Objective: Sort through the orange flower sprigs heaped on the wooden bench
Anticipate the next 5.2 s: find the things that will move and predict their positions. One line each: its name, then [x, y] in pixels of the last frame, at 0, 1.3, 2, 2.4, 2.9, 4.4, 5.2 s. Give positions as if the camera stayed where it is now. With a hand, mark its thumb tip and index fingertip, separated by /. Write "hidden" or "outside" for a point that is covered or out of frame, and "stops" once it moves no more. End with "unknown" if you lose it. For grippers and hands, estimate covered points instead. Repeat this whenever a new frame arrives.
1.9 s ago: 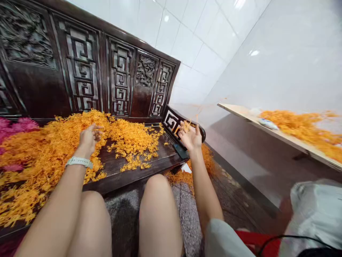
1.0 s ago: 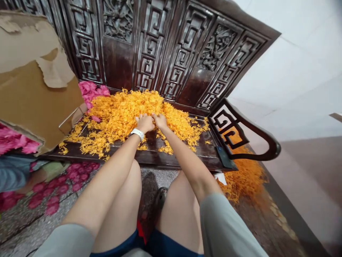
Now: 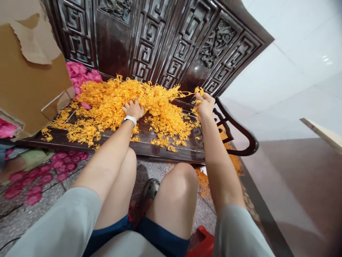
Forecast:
orange flower sprig: [191, 95] [176, 97] [167, 101] [172, 98] [172, 104] [173, 104] [165, 103]
right hand: [196, 88]/[196, 97] [177, 99]/[179, 105] [168, 104]/[169, 108] [175, 103]/[173, 111] [179, 100]/[173, 108] [185, 96]/[177, 108] [179, 106]/[178, 110]

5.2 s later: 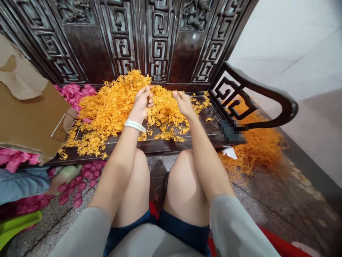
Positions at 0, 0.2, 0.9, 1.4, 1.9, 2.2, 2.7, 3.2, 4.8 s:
orange flower sprig: [153, 94] [156, 91] [163, 91] [155, 88] [164, 86] [170, 81] [182, 81] [172, 85] [177, 102]
left hand: [151, 84]/[151, 85] [156, 85]/[156, 87] [155, 89]/[156, 80] [144, 86]/[148, 81] [152, 79]/[158, 84] [176, 86]/[171, 93] [179, 95]/[176, 94] [170, 91]/[166, 88] [180, 108]/[176, 109]
right hand: [170, 92]/[172, 97] [155, 97]/[160, 101] [179, 78]/[173, 84] [183, 86]/[182, 86] unknown

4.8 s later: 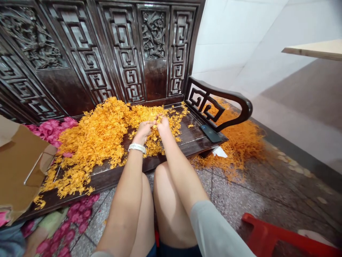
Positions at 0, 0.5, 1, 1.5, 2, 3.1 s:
orange flower sprig: [156, 118] [139, 110] [139, 106] [149, 109] [114, 97] [133, 107]
left hand: [158, 122]/[155, 125] [141, 113]/[142, 114] [142, 111]/[143, 113] [154, 115]/[151, 120] [125, 107]/[129, 109] [134, 108]/[138, 111]
right hand: [159, 116]/[161, 114] [160, 108]/[163, 107] [141, 110]/[143, 102] [158, 107]/[158, 110] [172, 108]/[168, 113] [140, 116]/[138, 115]

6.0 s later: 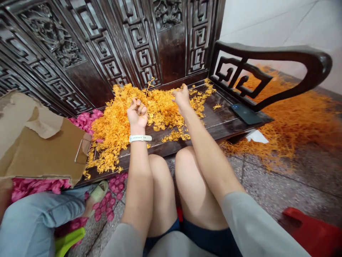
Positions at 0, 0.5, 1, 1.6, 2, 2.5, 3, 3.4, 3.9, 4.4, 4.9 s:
orange flower sprig: [143, 91] [145, 93] [147, 89] [149, 96] [153, 96] [159, 97] [161, 89] [160, 93] [146, 95] [154, 94] [150, 100]
left hand: [130, 93]/[137, 97] [132, 93]/[141, 94] [135, 93]/[139, 94] [142, 91]/[151, 92] [141, 91]/[149, 92] [151, 93]/[156, 95] [159, 103]/[160, 101] [158, 107]/[162, 106] [151, 100]/[152, 100] [158, 106]/[154, 103] [148, 102]/[151, 105]
right hand: [173, 92]/[179, 84] [155, 98]/[154, 99] [174, 87]/[176, 96] [146, 106]/[151, 102] [155, 99]/[159, 94] [165, 97]/[166, 93] [160, 95]/[161, 94] [153, 98]/[160, 101] [179, 92]/[182, 89] [148, 105]/[155, 106] [149, 111]/[161, 113]

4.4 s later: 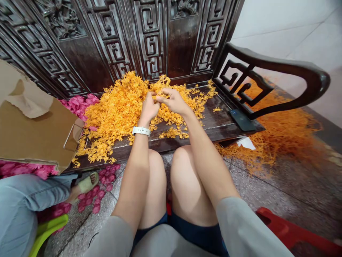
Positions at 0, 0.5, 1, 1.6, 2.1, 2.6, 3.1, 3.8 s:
orange flower sprig: [159, 86] [154, 92] [152, 89] [160, 83] [168, 78] [141, 89] [161, 85] [177, 84]
left hand: [162, 100]/[158, 96] [151, 94]/[154, 98] [148, 91]/[152, 91] unknown
right hand: [153, 97]/[159, 99] [153, 104]/[165, 108] [160, 112]/[174, 114] [167, 90]/[165, 99] [166, 94]/[167, 99] [163, 132]/[162, 130] [171, 84]/[170, 84] [170, 81]/[174, 78]

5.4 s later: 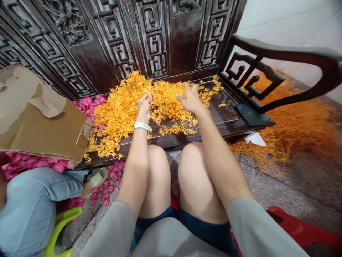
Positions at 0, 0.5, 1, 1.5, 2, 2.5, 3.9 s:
orange flower sprig: [153, 94] [167, 92] [169, 91] [170, 90] [168, 92] [172, 89] [144, 84]
small orange floret: hidden hidden hidden hidden hidden [191, 81] [178, 73]
left hand: [152, 91]/[152, 95] [170, 97]/[165, 106] [174, 87]/[170, 101] [169, 84]/[166, 97] [172, 82]/[167, 95] [172, 81]/[168, 97] [131, 75]/[145, 87]
right hand: [173, 91]/[181, 82] [165, 93]/[170, 95] [168, 87]/[174, 98] [172, 72]/[172, 87] [164, 75]/[167, 88] [185, 70]/[178, 80] [170, 74]/[166, 75]

